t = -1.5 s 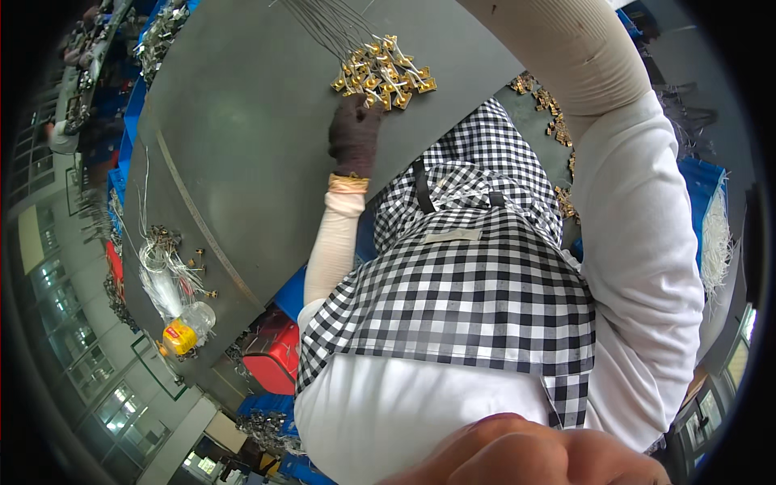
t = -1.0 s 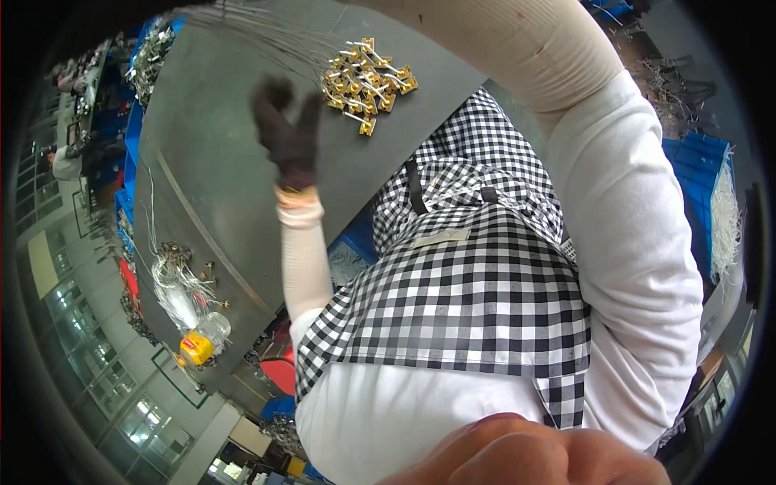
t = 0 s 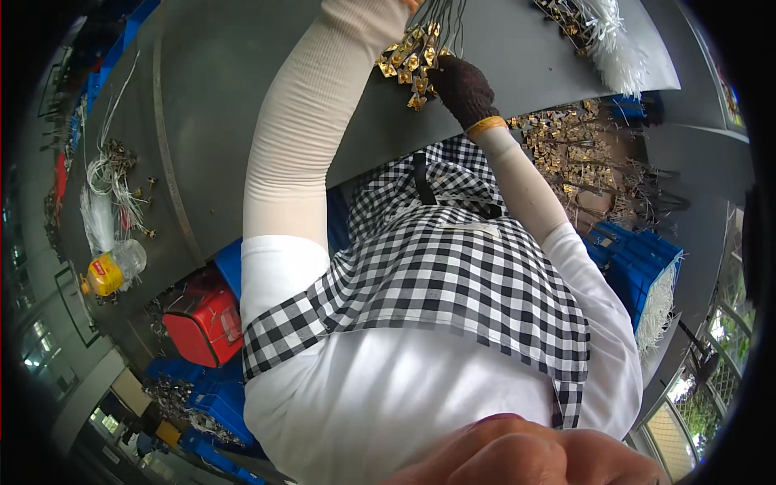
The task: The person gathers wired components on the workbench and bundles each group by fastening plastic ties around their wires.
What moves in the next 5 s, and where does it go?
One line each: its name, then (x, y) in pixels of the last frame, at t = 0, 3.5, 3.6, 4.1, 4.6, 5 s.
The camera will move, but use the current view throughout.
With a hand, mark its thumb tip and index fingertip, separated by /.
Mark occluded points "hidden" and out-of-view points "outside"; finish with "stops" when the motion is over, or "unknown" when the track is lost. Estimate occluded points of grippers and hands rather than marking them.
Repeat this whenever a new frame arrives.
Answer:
bundle of wires with brass components: (427, 29) (503, 25) (503, 20) (500, 15) (502, 29) (470, 47)

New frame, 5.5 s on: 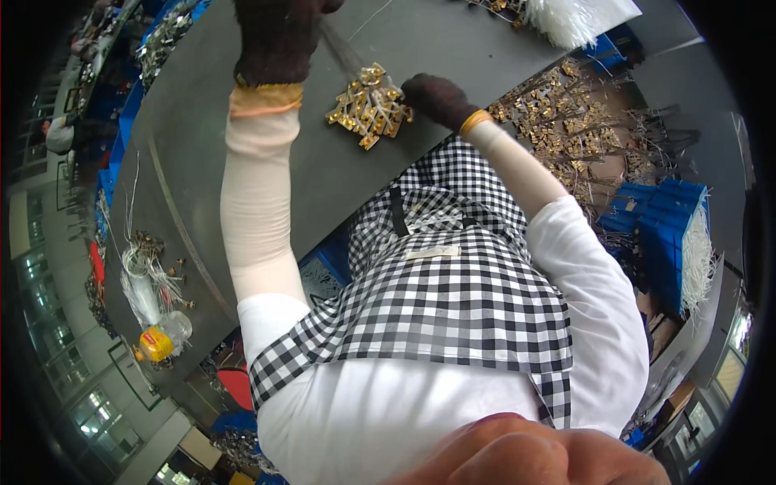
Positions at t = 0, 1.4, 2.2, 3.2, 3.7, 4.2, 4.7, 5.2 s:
bundle of wires with brass components: (356, 73) (363, 53) (340, 66) (337, 65) (343, 48) (347, 46) (348, 53) (333, 56)
white plastic tie: hidden (526, 45) (367, 7) (342, 25) (330, 35) (358, 25) (362, 91) (345, 58)
left hand: outside outside (332, 6)/outside (328, 7)/(336, 14) (327, 69)/(322, 62) (371, 61)/(374, 41) (353, 61)/(356, 48) (338, 69)/(341, 57)
right hand: (404, 98)/(400, 90) (523, 61)/(523, 61) (406, 17)/outside (313, 32)/(295, 18) (348, 17)/(348, 12) (372, 27)/(374, 24) (379, 35)/(357, 21) (397, 23)/(377, 1)

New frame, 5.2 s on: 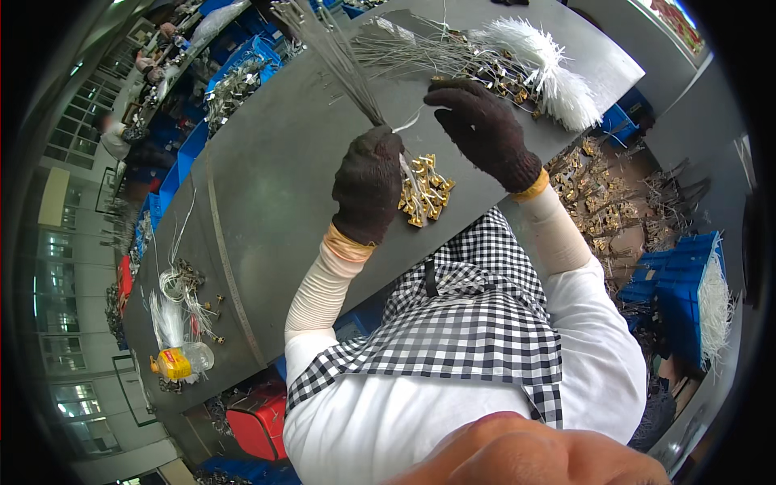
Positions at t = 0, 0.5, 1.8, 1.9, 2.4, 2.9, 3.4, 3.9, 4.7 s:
white plastic tie: (401, 143) (394, 185) (397, 121) (399, 135) (385, 147) (385, 153) (379, 179) (375, 172) (389, 139)
left hand: (396, 151)/(399, 142) (404, 159)/(411, 151) (401, 146)/(397, 139) (399, 146)/(397, 140) (396, 155)/(394, 143) (382, 157)/(383, 147) (397, 161)/(394, 152) (396, 163)/(391, 155) (354, 150)/(352, 151)
right hand: (441, 119)/(427, 101) (417, 136)/(396, 121) (424, 152)/(416, 139) (420, 166)/(412, 154) (417, 158)/(415, 149) (417, 135)/(420, 120) (400, 139)/(391, 124) (409, 144)/(390, 137) (428, 117)/(424, 112)

